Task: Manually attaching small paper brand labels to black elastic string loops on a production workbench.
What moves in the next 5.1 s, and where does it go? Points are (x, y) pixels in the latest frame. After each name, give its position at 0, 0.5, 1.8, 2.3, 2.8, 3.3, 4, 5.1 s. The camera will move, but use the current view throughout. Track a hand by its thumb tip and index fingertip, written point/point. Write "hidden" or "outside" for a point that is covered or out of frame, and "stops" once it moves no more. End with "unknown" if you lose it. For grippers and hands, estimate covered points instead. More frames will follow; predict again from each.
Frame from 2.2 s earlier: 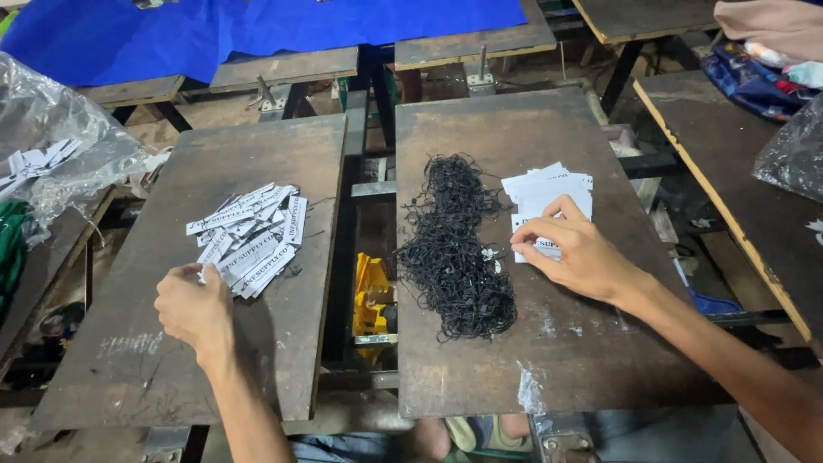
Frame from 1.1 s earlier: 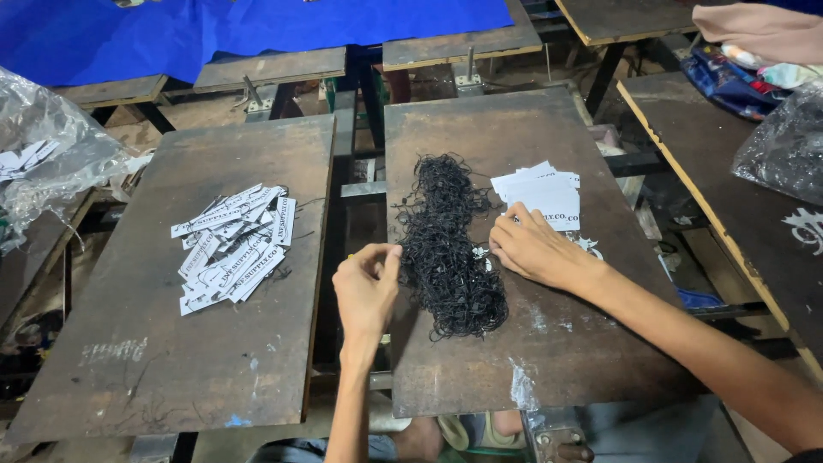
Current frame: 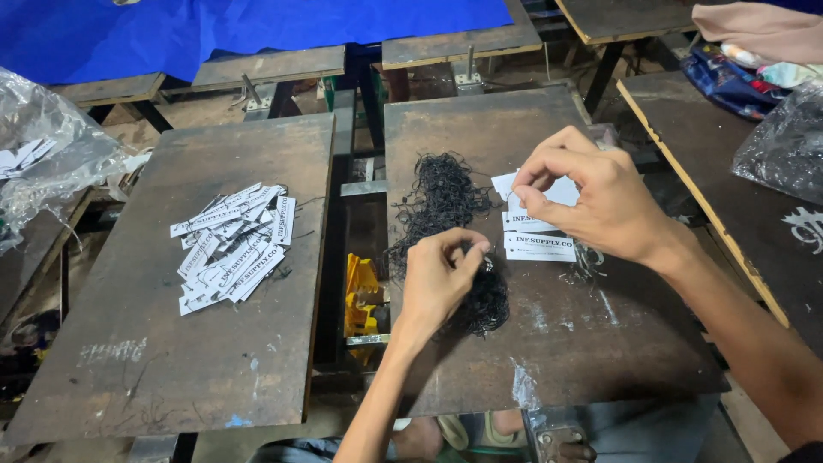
white paper brand label: (532, 220) hidden (533, 220) (523, 258) (527, 265) (536, 263) (537, 261) (527, 255)
black elastic string loop: (502, 219) (510, 233) (482, 242) (483, 234) (482, 242) (502, 246) (500, 249) (494, 245)
left hand: (485, 250)/(487, 246) (505, 240)/(514, 228) (478, 245)/(477, 236) (478, 240)/(478, 231) (477, 244)/(480, 236) (497, 260)/(505, 235) (493, 255)/(502, 243) (490, 252)/(497, 233)
right hand: (518, 189)/(521, 193) (513, 223)/(522, 201) (518, 221)/(516, 207) (506, 250)/(494, 234) (505, 256)/(498, 257) (510, 257)/(509, 261) (511, 258)/(510, 265) (496, 248)/(497, 236)

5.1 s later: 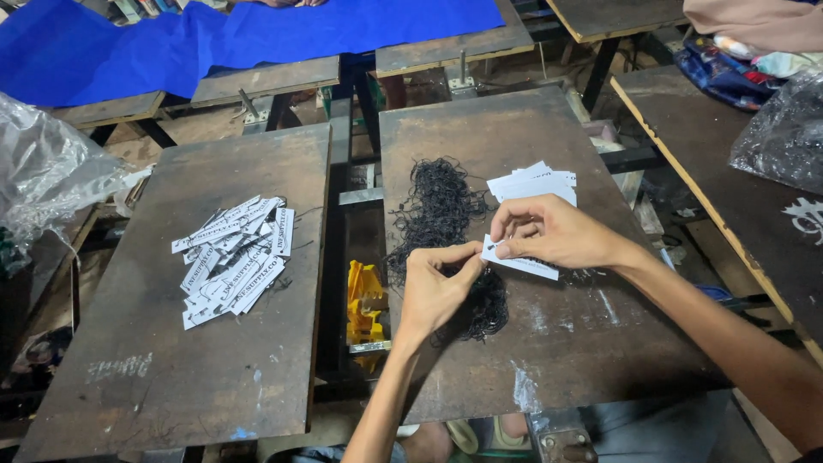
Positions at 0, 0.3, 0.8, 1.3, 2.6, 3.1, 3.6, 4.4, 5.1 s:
white paper brand label: (521, 258) (516, 254) (511, 253) (500, 253) (471, 227) (477, 243) (443, 222) (225, 255) (227, 267)
black elastic string loop: (489, 250) (488, 248) (493, 224) (518, 183) (476, 230) (501, 213) (421, 228) hidden hidden
left hand: (484, 257)/(491, 238) (482, 253)/(491, 241) (469, 250)/(480, 245) (461, 243)/(472, 243) (439, 230)/(442, 230) (443, 239)/(449, 240) (410, 235)/(411, 235) (198, 276)/(197, 275) (285, 265)/(288, 259)
right hand: (491, 253)/(492, 240) (491, 252)/(488, 245) (511, 206)/(511, 206) (576, 134)/(577, 137) (510, 260)/(511, 259) (530, 193)/(529, 190) (489, 258)/(487, 257) (504, 239)/(497, 237) (514, 274)/(506, 279)

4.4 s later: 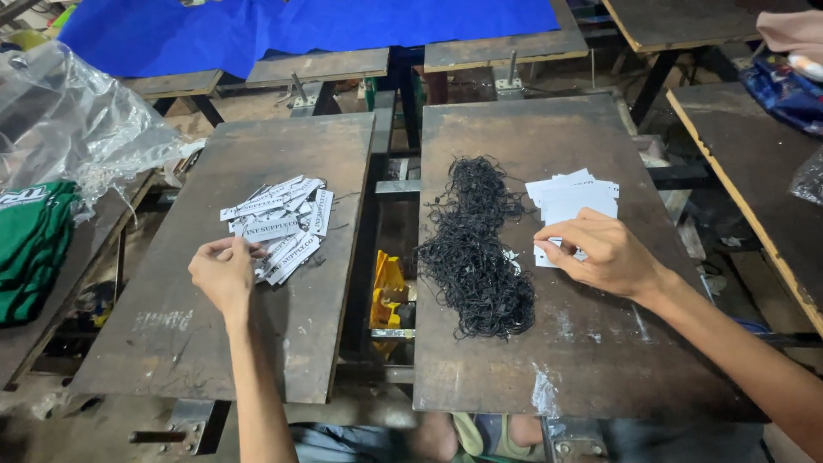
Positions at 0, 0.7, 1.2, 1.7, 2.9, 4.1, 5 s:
white paper brand label: (583, 227) (583, 227) (583, 227) (583, 227) (583, 227) (565, 236) (558, 246)
black elastic string loop: hidden (528, 274) (521, 246) (539, 235) (500, 242) (521, 250) (525, 244)
left hand: (243, 245)/(242, 244) (327, 242)/(329, 237) (481, 248)/(485, 239) (520, 282)/(523, 273) (495, 242)/(501, 231) (515, 247)/(519, 235) (520, 243)/(528, 238)
right hand: (542, 241)/(536, 238) (547, 277)/(538, 282) (553, 235)/(542, 235) (570, 195)/(565, 195) (582, 256)/(577, 250) (559, 244)/(559, 218) (543, 248)/(544, 232)

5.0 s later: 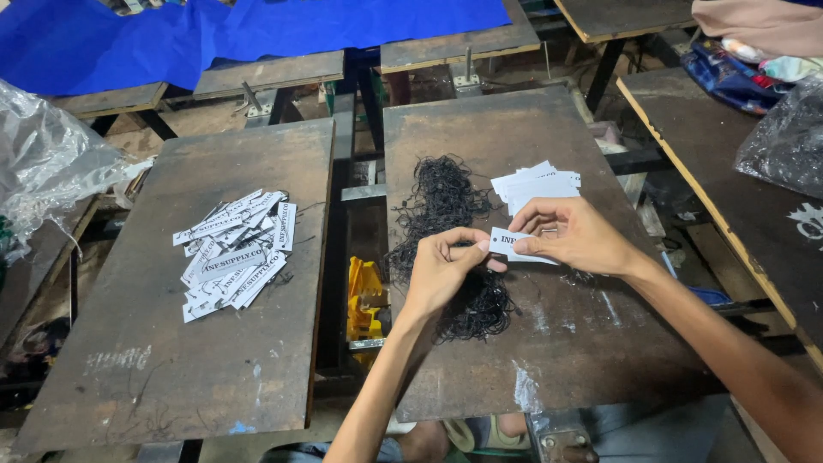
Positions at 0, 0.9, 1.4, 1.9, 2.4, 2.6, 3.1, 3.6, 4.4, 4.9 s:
white paper brand label: (522, 244) (520, 244) (514, 243) (508, 232) (491, 232) (489, 232) (479, 206) (489, 230) (466, 229) (348, 224)
black elastic string loop: (491, 244) (490, 243) (491, 241) (507, 205) (517, 185) (519, 183) (493, 212) (488, 218) (467, 229) hidden
left hand: (486, 243)/(494, 237) (494, 250)/(495, 243) (489, 249)/(492, 247) (466, 242)/(470, 240) (455, 235)/(459, 241) (454, 236)/(458, 240) (445, 227)/(452, 225) (452, 233)/(459, 232) (435, 235)/(439, 237) (321, 240)/(327, 236)
right hand: (510, 247)/(509, 230) (502, 243)/(495, 234) (499, 240)/(497, 238) (535, 189)/(534, 188) (576, 150)/(579, 151) (583, 143)/(587, 143) (541, 223)/(538, 222) (523, 209)/(523, 210) (500, 234)/(496, 230) (502, 226)/(495, 223)

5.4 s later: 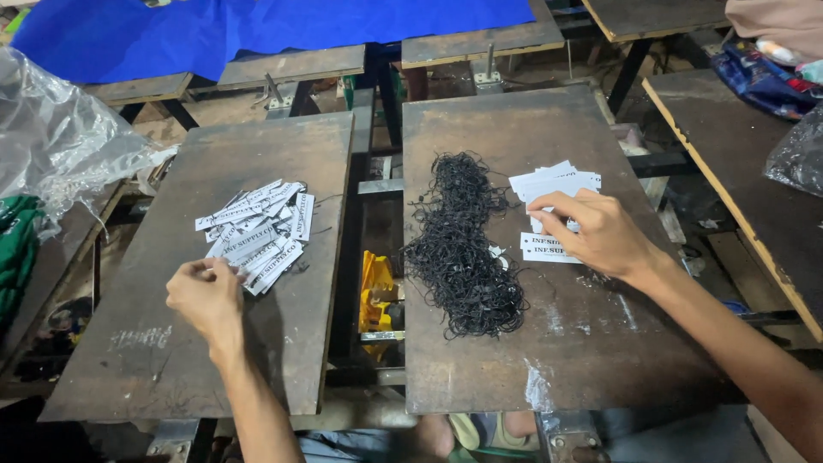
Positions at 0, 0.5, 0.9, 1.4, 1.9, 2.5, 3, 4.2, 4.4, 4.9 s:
white paper brand label: (553, 239) (553, 239) (553, 239) (553, 239) (554, 241) (554, 242) (555, 234) (549, 239) (548, 242) (529, 244)
black elastic string loop: hidden hidden (552, 295) (536, 253) (527, 245) (500, 236) stops
left hand: (217, 266)/(218, 264) (230, 260)/(226, 262) (309, 241)/(310, 243) (493, 241)/(496, 231) (524, 248)/(528, 236) (496, 232)/(503, 226) (502, 236)/(508, 231) (499, 234)/(516, 236) (504, 236)/(516, 240) (505, 236)/(513, 244)
right hand: (538, 216)/(527, 213) (553, 258)/(548, 262) (564, 293)/(558, 297) (551, 254)/(545, 256) (541, 242)/(534, 237) (562, 258)/(564, 250) (564, 241)/(566, 230) (546, 238)/(546, 232) (547, 239)/(545, 235) (517, 238)/(508, 236)

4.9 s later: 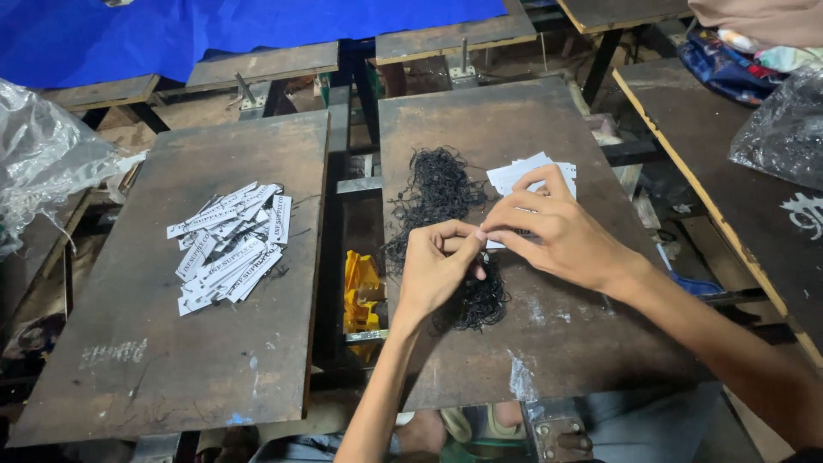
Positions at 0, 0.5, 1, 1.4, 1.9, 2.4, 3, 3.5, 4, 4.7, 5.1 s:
white paper brand label: (504, 239) (505, 215) (504, 212) (502, 216) (500, 218) (471, 197) (468, 210) (310, 214) (216, 262) stops
black elastic string loop: (482, 233) (487, 212) (505, 175) (519, 159) (517, 168) (468, 218) (450, 214) hidden hidden hidden hidden
left hand: (483, 232)/(491, 239) (477, 215)/(487, 216) (468, 208)/(474, 218) (466, 214)/(472, 226) (457, 221)/(468, 235) (437, 210)/(446, 216) (426, 213)/(440, 217) (277, 233)/(287, 234) (177, 291)/(174, 293) (343, 281)/(352, 278) (427, 269)/(434, 268)
right hand: (494, 233)/(486, 232) (498, 207)/(501, 203) (542, 140)/(546, 142) (582, 92)/(574, 79) (581, 121)/(572, 117) (511, 241)/(507, 239) (501, 226)/(501, 226) (490, 228)/(481, 225) (521, 219)/(512, 217) (497, 265)/(496, 267) (484, 295)/(479, 295)

